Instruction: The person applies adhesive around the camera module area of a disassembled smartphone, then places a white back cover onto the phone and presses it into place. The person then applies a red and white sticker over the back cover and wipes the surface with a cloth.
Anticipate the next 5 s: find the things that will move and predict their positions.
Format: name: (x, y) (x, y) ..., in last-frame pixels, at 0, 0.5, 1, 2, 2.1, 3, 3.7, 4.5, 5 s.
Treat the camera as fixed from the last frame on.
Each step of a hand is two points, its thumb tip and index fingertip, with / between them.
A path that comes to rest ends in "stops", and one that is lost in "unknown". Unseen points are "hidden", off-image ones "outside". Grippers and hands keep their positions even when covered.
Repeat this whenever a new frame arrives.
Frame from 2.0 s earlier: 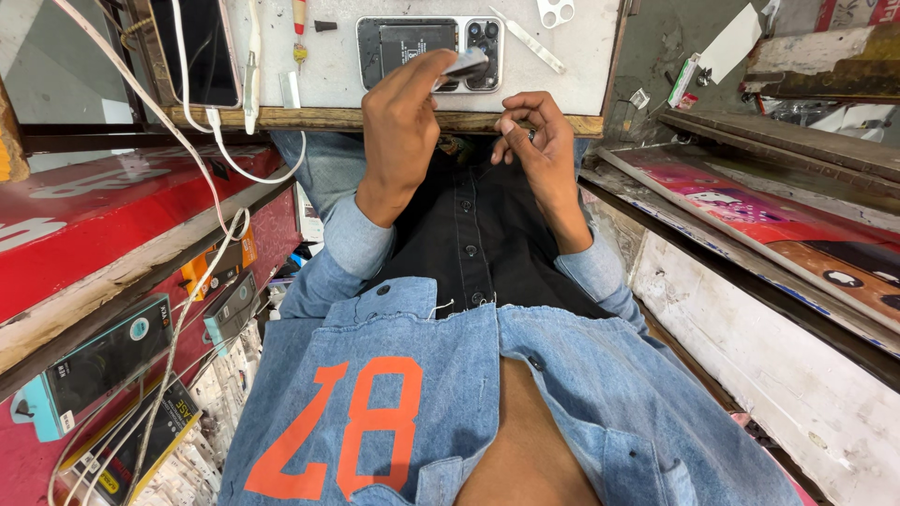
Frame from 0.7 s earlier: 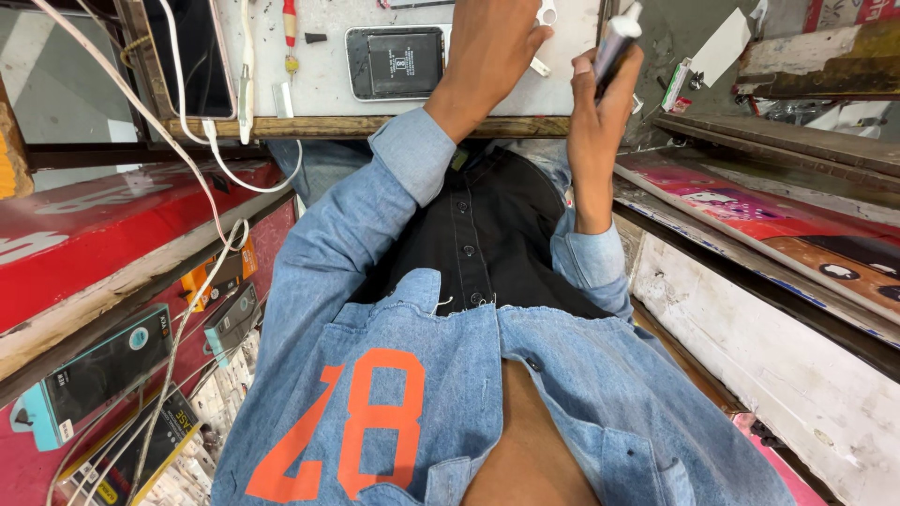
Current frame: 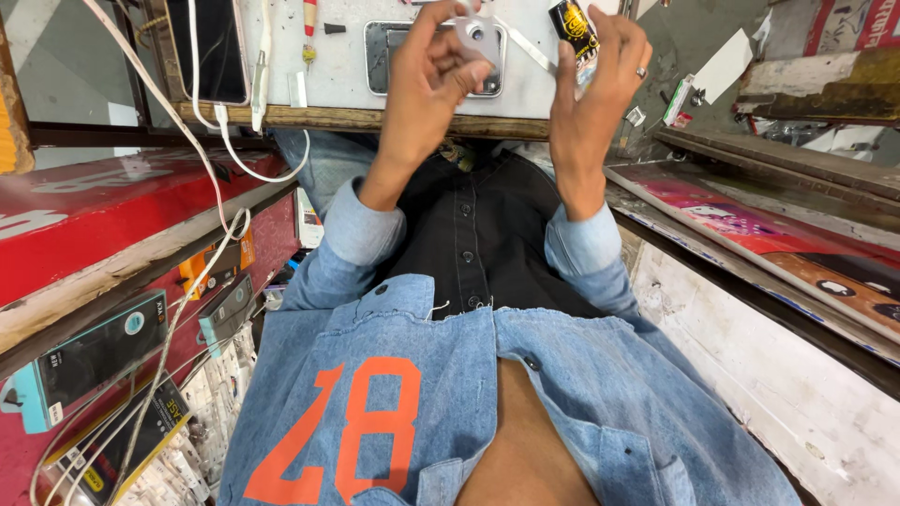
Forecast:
white camera module cover: (477, 45) (503, 126) (500, 87) (499, 49) (498, 49) (498, 48) (491, 60) stops
left hand: (486, 66)/(474, 19) (497, 161)/(496, 88) (496, 129)/(497, 84) (491, 87)/(502, 4) (491, 87)/(497, 6) (482, 106)/(494, 73) (499, 103)/(471, 48) (483, 122)/(485, 79) (505, 102)/(495, 54)
right hand: (564, 45)/(595, 10) (505, 125)/(505, 110) (524, 98)/(521, 86) (495, 69)/(511, 15) (494, 71)/(507, 12) (503, 66)/(519, 23) (500, 73)/(514, 51) (492, 64)/(527, 54) (511, 78)/(517, 45)

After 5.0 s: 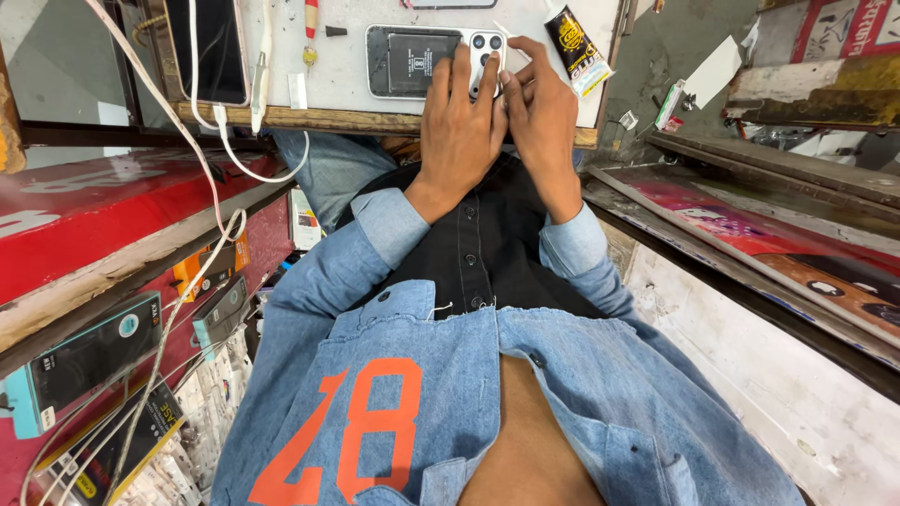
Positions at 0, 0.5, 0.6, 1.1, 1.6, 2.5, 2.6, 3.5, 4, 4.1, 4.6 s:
white smartphone with exposed battery: (435, 62) (435, 62) (435, 62) (435, 62) (435, 62) (435, 62) (435, 62) (455, 32) (501, 36) (519, 42) (531, 38)
left hand: (501, 100)/(492, 51) (487, 122)/(480, 79) (490, 121)/(489, 76) (494, 116)/(476, 75) outside/(413, 2) outside outside outside/(385, 5) (378, 23)/(379, 7) (391, 38)/(395, 22) (454, 85)/(455, 80)
right hand: (507, 75)/(513, 42) (495, 76)/(488, 13) (500, 89)/(492, 19) (548, 79)/(548, 62) (503, 69)/(498, 54) (474, 108)/(492, 32) (473, 109)/(488, 25) (487, 33)/(505, 16) (523, 64)/(522, 27) (515, 81)/(512, 46) (500, 91)/(493, 70)

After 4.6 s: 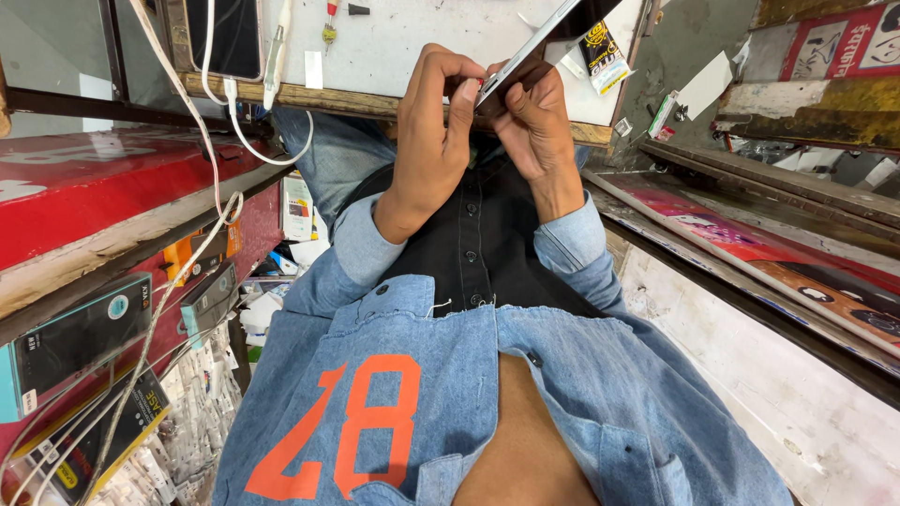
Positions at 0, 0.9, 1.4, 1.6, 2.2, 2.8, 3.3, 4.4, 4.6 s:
white smartphone with exposed battery: (554, 37) (565, 35) (559, 35) (551, 38) (550, 37) (543, 43) (558, 39) (476, 70) (463, 63)
white camera module cover: hidden hidden hidden hidden hidden hidden hidden (530, 44) (516, 60)
small SIM tray: hidden (497, 55) (486, 59) (476, 56) (480, 66) (467, 72) (483, 79) hidden hidden
left hand: (474, 79)/(475, 74) (498, 92)/(485, 36) (485, 76)/(476, 41) (478, 69)/(466, 41) (474, 71)/(464, 65) (464, 76)/(453, 72) (483, 84)/(476, 79) (433, 67)/(452, 40) (433, 51)/(431, 26)
right hand: (515, 88)/(508, 67) (530, 77)/(524, 49) (521, 81)/(521, 53) (514, 81)/(512, 51) (510, 83)/(508, 53) (506, 87)/(501, 56) (515, 86)/(509, 58) (525, 83)/(506, 60) (527, 92)/(539, 37)

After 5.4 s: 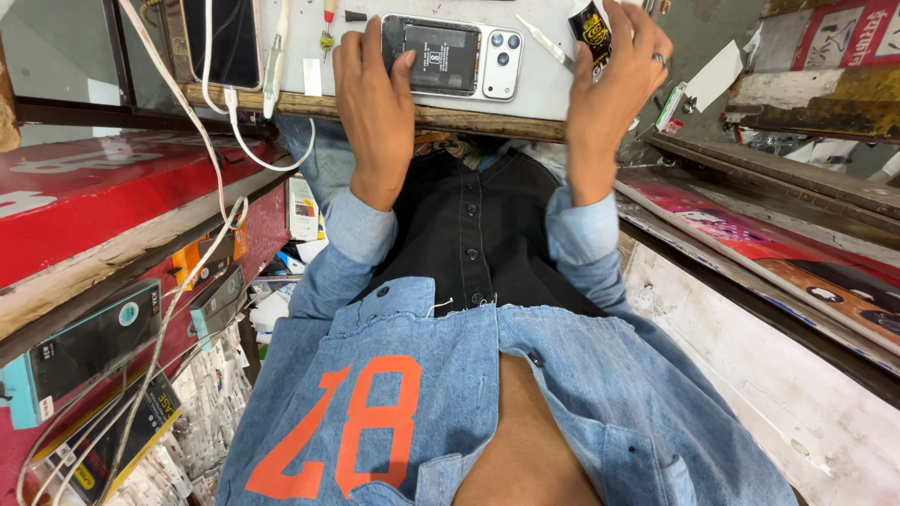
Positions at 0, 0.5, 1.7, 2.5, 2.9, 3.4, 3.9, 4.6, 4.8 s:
black and yellow glue tube: (595, 35) (587, 42) (431, 45) (418, 40) (397, 39) (355, 36) (370, 54) (425, 95) (417, 94)
left hand: (410, 51)/(376, 20) (412, 76)/(393, 40) (412, 45)/(425, 23) (397, 41)/(411, 22) (371, 44)/(388, 21) (329, 44)/(344, 18) (351, 60)/(361, 40) (401, 87)/(419, 70) (393, 87)/(409, 69)
right hand: (577, 48)/(602, 8) (575, 39)/(615, 17) (524, 72)/(542, 52) stops

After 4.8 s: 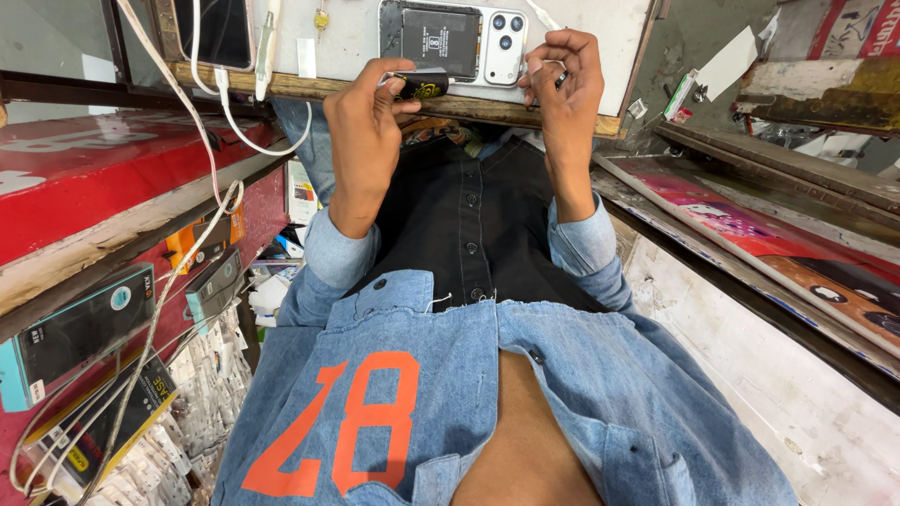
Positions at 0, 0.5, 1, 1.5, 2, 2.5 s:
black and yellow glue tube: (418, 84) (387, 82) (340, 81) (332, 30) (336, 32) (337, 53)
left hand: (393, 74)/(410, 55) (364, 70)/(380, 57) (315, 67)/(333, 55) (309, 28)/(322, 6) (314, 28)/(328, 6) (312, 46)/(329, 29)

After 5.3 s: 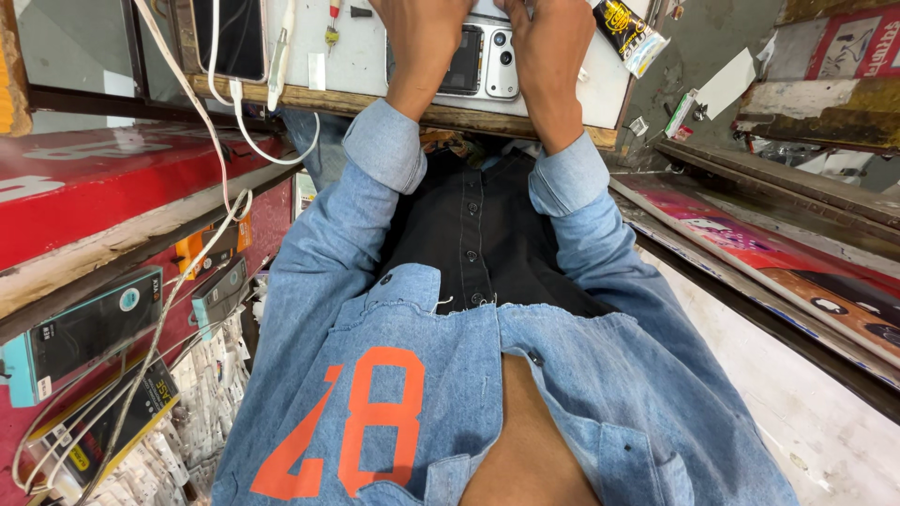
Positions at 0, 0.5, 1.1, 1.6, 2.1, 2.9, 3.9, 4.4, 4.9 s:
red and white sticker card: hidden hidden (555, 30) (557, 60) (532, 74) (483, 108) (443, 48) stops
right hand: outside (576, 1)/(586, 1) (699, 51)/(704, 42) (586, 67)/(570, 59) (538, 88)/(562, 64) (502, 131)/(502, 111) (538, 90)/(530, 81) (539, 85)/(534, 77) (497, 77)/(494, 56)

